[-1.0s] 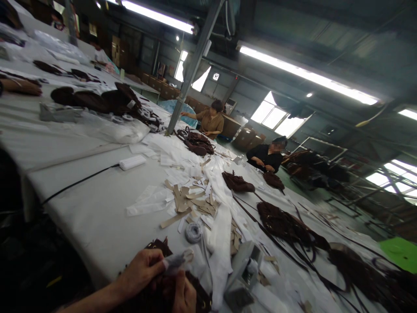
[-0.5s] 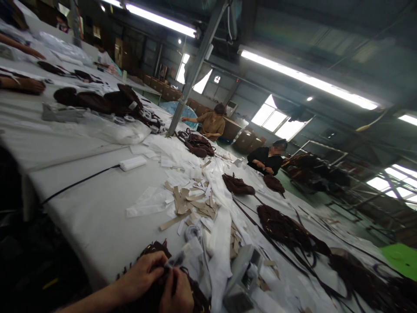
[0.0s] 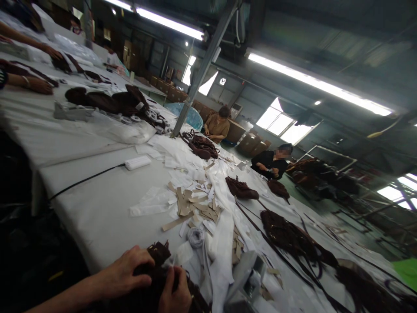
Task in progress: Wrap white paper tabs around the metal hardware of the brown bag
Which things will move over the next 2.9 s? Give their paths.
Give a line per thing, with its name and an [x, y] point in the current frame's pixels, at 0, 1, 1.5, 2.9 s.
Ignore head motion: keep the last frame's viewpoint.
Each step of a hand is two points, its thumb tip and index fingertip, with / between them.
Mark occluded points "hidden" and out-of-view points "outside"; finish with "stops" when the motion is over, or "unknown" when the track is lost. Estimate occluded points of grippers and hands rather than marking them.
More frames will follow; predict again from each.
brown bag: [156, 283] [149, 282] [158, 273] [145, 272]
rolled brown strap in white paper: [171, 264] [165, 256] [177, 244] [179, 233]
left hand: [150, 278]/[154, 269] [142, 269]/[144, 275] [144, 289]/[167, 262] [168, 236]/[168, 246]
right hand: [174, 268]/[171, 268] [169, 255]/[166, 261] [177, 244]/[176, 245] [190, 223]/[190, 227]

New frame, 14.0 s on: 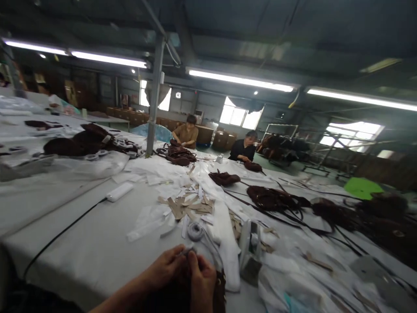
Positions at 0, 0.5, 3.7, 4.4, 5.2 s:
rolled brown strap in white paper: [188, 251] [180, 258] hidden [170, 231] [169, 234]
left hand: [188, 256]/[187, 261] [179, 261]/[178, 265] unknown
right hand: [191, 251]/[188, 264] [183, 278]/[176, 265] [220, 208]/[216, 211] [210, 215]/[210, 217] [181, 247]/[179, 257]

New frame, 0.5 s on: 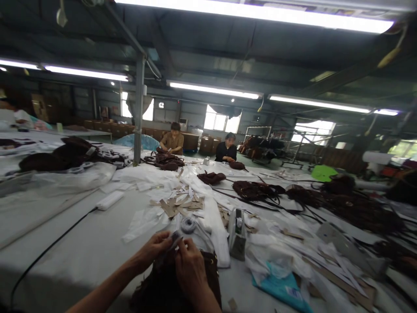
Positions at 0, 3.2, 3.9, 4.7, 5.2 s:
rolled brown strap in white paper: [177, 237] hidden [166, 224] [164, 226] [168, 229]
right hand: [180, 252]/[173, 244] [209, 201]/[206, 204] [201, 208]/[201, 210] [176, 235]/[176, 244] [174, 238]/[172, 248]

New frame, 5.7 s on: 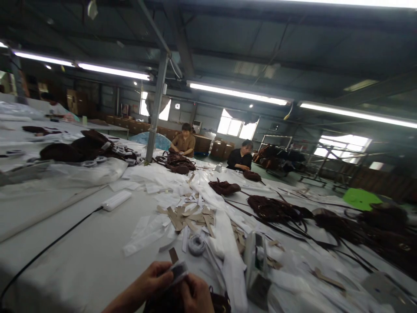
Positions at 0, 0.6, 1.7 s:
rolled brown strap in white paper: [178, 271] [176, 270] [187, 302]
cardboard strip: [175, 258] [179, 282] [193, 286]
left hand: [176, 272]/[178, 280] [178, 267]/[176, 281] [190, 308]/outside
right hand: [180, 277]/[180, 292] [176, 312]/[179, 286] [189, 298]/[190, 291]

